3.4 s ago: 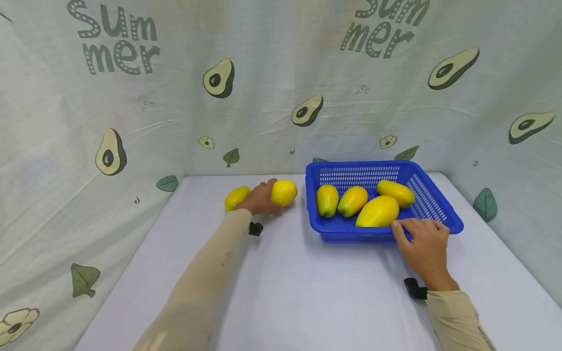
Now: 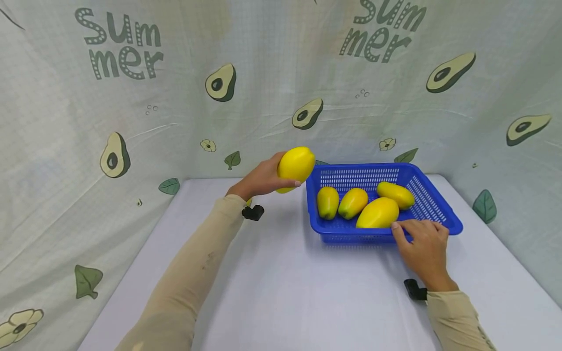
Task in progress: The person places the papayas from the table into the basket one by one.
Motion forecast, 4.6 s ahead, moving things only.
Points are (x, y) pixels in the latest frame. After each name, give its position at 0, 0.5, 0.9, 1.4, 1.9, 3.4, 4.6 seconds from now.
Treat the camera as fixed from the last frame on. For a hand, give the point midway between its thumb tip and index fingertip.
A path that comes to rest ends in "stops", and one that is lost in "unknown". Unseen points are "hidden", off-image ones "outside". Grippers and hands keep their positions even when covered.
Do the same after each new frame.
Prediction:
large yellow papaya: (295, 167) (310, 161) (322, 158) (336, 155) (349, 157) (348, 219) (348, 219)
left hand: (298, 168) (313, 162) (326, 159) (341, 159) (355, 161) (351, 161) (288, 172)

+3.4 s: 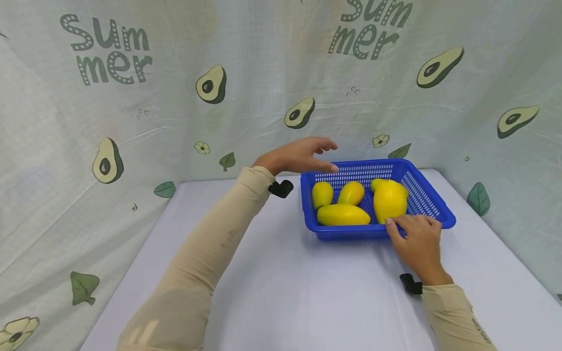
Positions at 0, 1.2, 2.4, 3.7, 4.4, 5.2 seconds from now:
left hand: (341, 159) (280, 172) (251, 190) (243, 200) stops

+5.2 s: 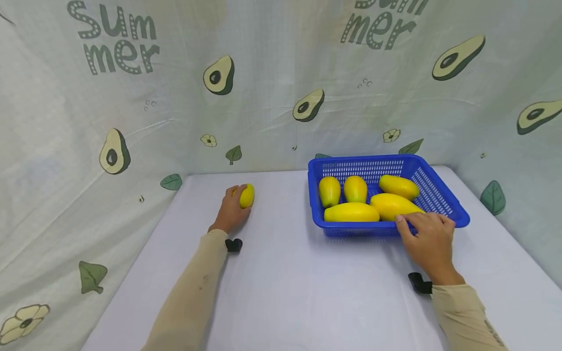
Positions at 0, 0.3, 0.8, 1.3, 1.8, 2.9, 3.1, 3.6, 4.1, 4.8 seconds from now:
small yellow-green papaya: (246, 196) (245, 193) (251, 190) (251, 188) (254, 186) (264, 177) (265, 176) (280, 174) (289, 165) (299, 151)
left hand: (247, 198) (245, 193) (251, 189) (252, 187) (255, 186) (265, 176) (267, 174) (282, 171) (292, 160) (303, 146)

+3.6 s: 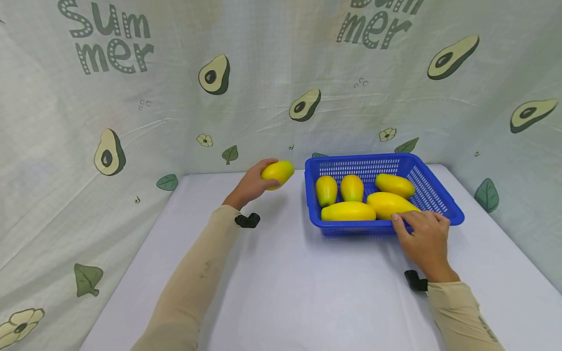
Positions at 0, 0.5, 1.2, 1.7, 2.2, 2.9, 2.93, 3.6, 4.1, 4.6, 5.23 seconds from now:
small yellow-green papaya: (278, 174) (286, 165) (296, 151) (306, 150) (320, 146) (345, 135) (347, 134) (366, 129) (374, 133) (382, 131) (377, 188)
left hand: (279, 171) (289, 160) (300, 146) (309, 144) (326, 141) (354, 130) (354, 130) (375, 125) (383, 129) (391, 128) (369, 128)

